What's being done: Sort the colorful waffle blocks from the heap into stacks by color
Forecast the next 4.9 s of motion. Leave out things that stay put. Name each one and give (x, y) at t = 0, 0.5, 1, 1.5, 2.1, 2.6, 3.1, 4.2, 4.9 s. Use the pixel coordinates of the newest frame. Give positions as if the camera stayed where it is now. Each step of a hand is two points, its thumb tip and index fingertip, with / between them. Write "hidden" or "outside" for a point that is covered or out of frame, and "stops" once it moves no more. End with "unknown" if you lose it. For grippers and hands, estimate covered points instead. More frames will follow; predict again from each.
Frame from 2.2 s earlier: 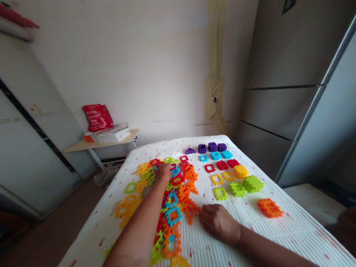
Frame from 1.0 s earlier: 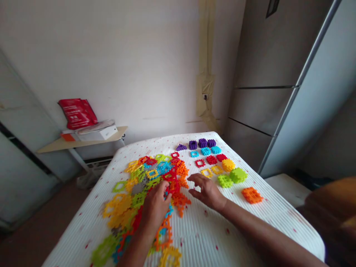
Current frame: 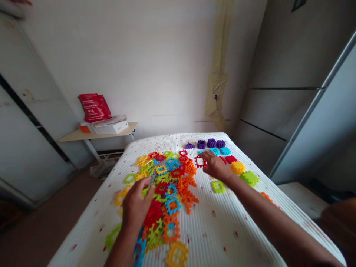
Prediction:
red square frame waffle block: (200, 162) (208, 162) stops
red square waffle block: (160, 158) (160, 158) (160, 158) (160, 158) (162, 158) (170, 163) (182, 187) (221, 159) (219, 160)
left hand: (151, 187)/(150, 181) (138, 190)/(137, 188) (139, 189)/(138, 188) (154, 164)/(157, 164) (162, 160)/(162, 159) (168, 168)/(167, 166) (177, 195)/(178, 197) (133, 185)/(131, 186) (135, 186)/(134, 185)
right hand: (206, 167)/(198, 158) (213, 165)/(207, 159) (212, 167)/(208, 160) (197, 187)/(196, 189) (193, 198)/(195, 202) (195, 195)/(195, 198) (192, 198)/(187, 183) (225, 161)/(219, 155) (224, 162)/(218, 157)

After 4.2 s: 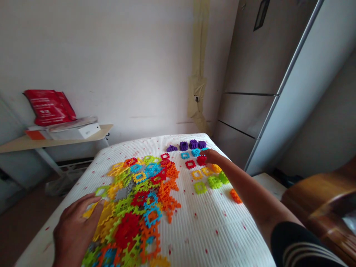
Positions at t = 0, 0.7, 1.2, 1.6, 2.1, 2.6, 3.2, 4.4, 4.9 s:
left hand: (100, 201)/(99, 202) (104, 202)/(104, 201) (113, 203)/(118, 201) (121, 220)/(126, 219) (126, 229)/(127, 227) (131, 230)/(132, 222) (129, 229)/(128, 228) (126, 220)/(135, 216) (128, 214)/(133, 205)
right hand: (206, 161)/(200, 156) (205, 162)/(199, 158) (198, 166)/(191, 163) (175, 217)/(179, 222) (174, 215)/(177, 220) stops

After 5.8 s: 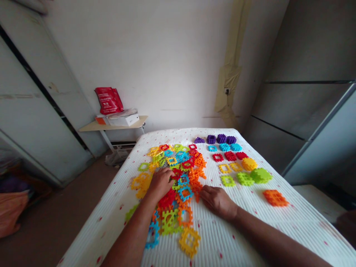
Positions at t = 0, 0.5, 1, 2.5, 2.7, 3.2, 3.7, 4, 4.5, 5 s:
red square waffle block: (176, 174) (176, 174) (172, 170) (167, 180) (167, 181) (220, 149) (231, 154) stops
left hand: (171, 180)/(174, 178) (170, 178)/(173, 180) (167, 176)/(170, 176) (165, 174)/(162, 180) (165, 174)/(163, 181) (165, 173)/(166, 178) stops
right hand: (202, 196)/(205, 201) (202, 196)/(205, 201) (202, 196)/(204, 201) (174, 182)/(169, 175) (174, 182)/(168, 176) (222, 155)/(216, 146) (237, 156)/(229, 149) (235, 158)/(227, 152) (235, 155)/(227, 151) (210, 190)/(209, 192)

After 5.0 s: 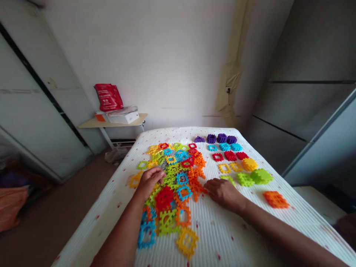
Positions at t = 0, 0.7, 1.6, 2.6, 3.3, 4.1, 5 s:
red square frame waffle block: hidden hidden hidden hidden (178, 167) (179, 166) (173, 174)
yellow cross-grid waffle block: (187, 242) (187, 242) (187, 242) (181, 219) stops
left hand: (164, 173)/(164, 176) (151, 222)/(156, 196) (163, 215)/(161, 192) (172, 175)/(180, 172) (174, 169)/(174, 169) (173, 171)/(175, 172) (171, 177)/(168, 162)
right hand: (209, 190)/(208, 192) (207, 193)/(206, 196) (200, 224)/(193, 208) (187, 229)/(187, 216) (187, 226)/(187, 216) (187, 228)/(188, 215) (188, 189)/(185, 181)

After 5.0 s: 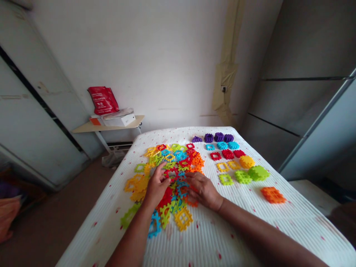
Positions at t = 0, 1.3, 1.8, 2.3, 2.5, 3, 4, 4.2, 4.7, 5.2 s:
red square frame waffle block: (172, 175) (215, 153) stops
red square frame waffle block: hidden (174, 170) (174, 170) (174, 170) (175, 169) (176, 167) (177, 175) (180, 178) (182, 178) (184, 181)
left hand: (169, 179)/(166, 164) (169, 177)/(157, 160) (168, 178)/(157, 161) (166, 177)/(173, 174) (170, 171)/(175, 171) (172, 169)/(176, 169) (175, 182)/(176, 172) (177, 183)/(178, 173) (179, 181)/(176, 169) (181, 182)/(173, 164)
right hand: (187, 190)/(184, 182) (220, 157)/(214, 150) (218, 159)/(214, 153) (213, 160)/(207, 154) (205, 178)/(204, 178) (203, 194)/(206, 199) (202, 188)/(200, 188) (193, 187)/(189, 178) (186, 185)/(182, 173) (182, 191)/(180, 174)

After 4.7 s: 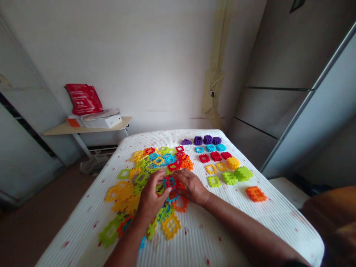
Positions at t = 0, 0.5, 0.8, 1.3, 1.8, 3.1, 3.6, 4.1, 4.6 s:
red square frame waffle block: (170, 183) (172, 186) (183, 174) (203, 156) stops
red square frame waffle block: (180, 149) (180, 149) (180, 149) (180, 149) (180, 149) (180, 149) (176, 153) (172, 155) hidden
left hand: (167, 186)/(164, 173) (169, 187)/(161, 168) (168, 186)/(158, 168) (163, 183)/(155, 168) (164, 183)/(156, 169) (139, 179)/(136, 169) (114, 185)/(104, 185) (124, 185)/(120, 180) (122, 184)/(120, 179)
right hand: (174, 190)/(170, 177) (170, 197)/(168, 179) (183, 179)/(179, 168) (206, 161)/(202, 154) (206, 163)/(201, 155) (179, 152)/(180, 146) (174, 157)/(177, 154) (171, 159)/(173, 157) (150, 169)/(152, 167)

